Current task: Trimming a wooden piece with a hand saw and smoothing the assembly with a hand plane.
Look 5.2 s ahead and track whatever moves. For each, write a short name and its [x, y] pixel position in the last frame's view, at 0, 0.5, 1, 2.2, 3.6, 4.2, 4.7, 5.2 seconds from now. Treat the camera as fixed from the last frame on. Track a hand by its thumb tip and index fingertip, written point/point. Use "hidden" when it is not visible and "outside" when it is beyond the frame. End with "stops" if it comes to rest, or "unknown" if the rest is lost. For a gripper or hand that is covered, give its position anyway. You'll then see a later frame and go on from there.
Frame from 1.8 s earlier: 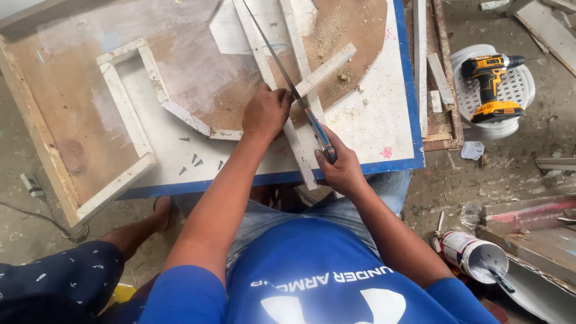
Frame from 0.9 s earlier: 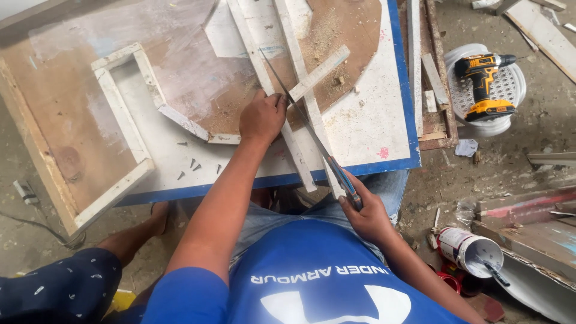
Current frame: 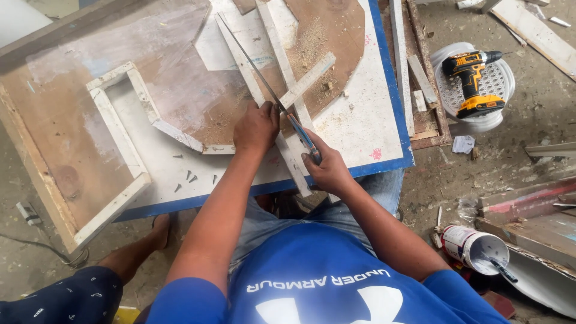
hand saw with blue and black handle: [271, 92] [295, 127] [282, 107] [292, 119] [314, 149] [269, 90] [305, 139] [273, 90]
right hand: [305, 157]/[302, 129] [325, 197]/[323, 164] [313, 171]/[311, 142] [322, 183]/[323, 157] [350, 215]/[346, 189] [303, 156]/[300, 122] [341, 207]/[338, 178] [308, 156]/[308, 131]

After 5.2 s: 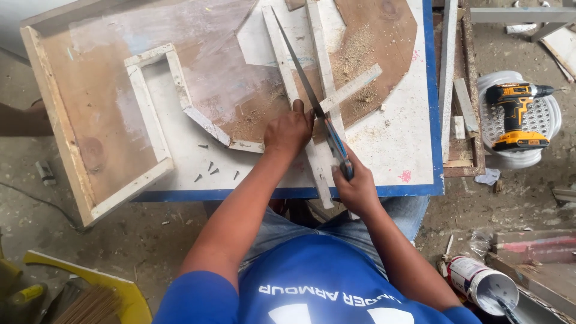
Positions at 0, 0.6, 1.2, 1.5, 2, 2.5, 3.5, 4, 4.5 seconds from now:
hand saw with blue and black handle: [311, 95] [309, 90] [321, 118] [326, 126] [308, 91] [335, 147] [315, 107] [315, 106] [344, 166]
right hand: [336, 169]/[340, 143] [333, 162]/[336, 136] [340, 191]/[346, 163] [350, 204]/[356, 177] [333, 163]/[336, 135] [362, 222]/[362, 192] [344, 182]/[347, 156] [343, 178]/[348, 152] [371, 244]/[374, 218]

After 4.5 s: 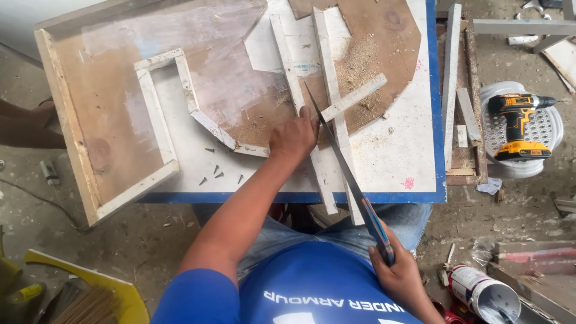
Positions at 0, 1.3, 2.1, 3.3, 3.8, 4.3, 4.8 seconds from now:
hand saw with blue and black handle: [347, 172] [344, 169] [347, 174] [319, 110] stops
right hand: [373, 251]/[376, 224] [370, 248]/[374, 219] [372, 251]/[375, 222] [341, 181]/[346, 158] stops

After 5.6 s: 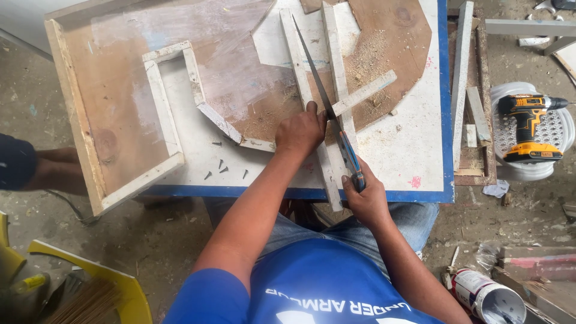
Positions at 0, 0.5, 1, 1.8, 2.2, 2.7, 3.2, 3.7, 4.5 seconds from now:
hand saw with blue and black handle: [327, 104] [327, 104] [327, 104] [359, 184] [323, 92] [354, 172] [342, 140] [320, 90] [323, 100]
right hand: [347, 177]/[353, 155] [346, 178]/[352, 155] [345, 178]/[352, 154] [382, 264]/[390, 235] [343, 163]/[345, 138] [376, 249]/[381, 224] [361, 221]/[366, 193] [344, 164]/[345, 139] [347, 173]/[350, 149]

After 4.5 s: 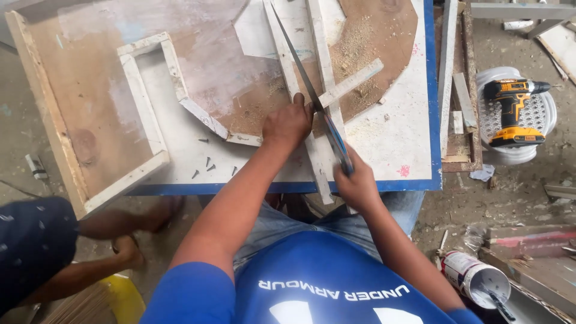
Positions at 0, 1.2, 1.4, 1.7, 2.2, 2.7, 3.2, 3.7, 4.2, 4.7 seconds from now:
hand saw with blue and black handle: [311, 90] [311, 92] [314, 100] [340, 161] [305, 77] [335, 148] [334, 145] [307, 81] [316, 102] [338, 155]
right hand: [337, 165]/[339, 140] [335, 164]/[339, 141] [339, 174]/[342, 149] [365, 237]/[370, 210] [326, 143]/[339, 109] [354, 220]/[357, 193] [361, 219]/[360, 195] [327, 150]/[329, 131] [341, 172]/[342, 154] [364, 230]/[363, 205]

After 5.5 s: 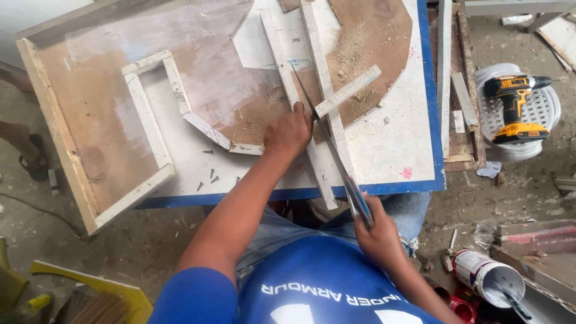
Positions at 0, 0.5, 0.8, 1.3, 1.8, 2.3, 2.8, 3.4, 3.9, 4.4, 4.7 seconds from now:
hand saw with blue and black handle: [330, 145] [338, 160] [313, 109] [343, 169] [326, 136] [307, 96] [326, 135] [339, 168] [338, 161] [310, 102] [340, 166]
right hand: [352, 219]/[352, 203] [361, 232]/[366, 214] [338, 175]/[341, 161] [369, 239]/[370, 222] [349, 207]/[351, 189] [331, 161]/[332, 145] [347, 203]/[350, 190] [367, 239]/[369, 222] [360, 229]/[362, 210] [333, 169]/[335, 153] [367, 238]/[366, 221]

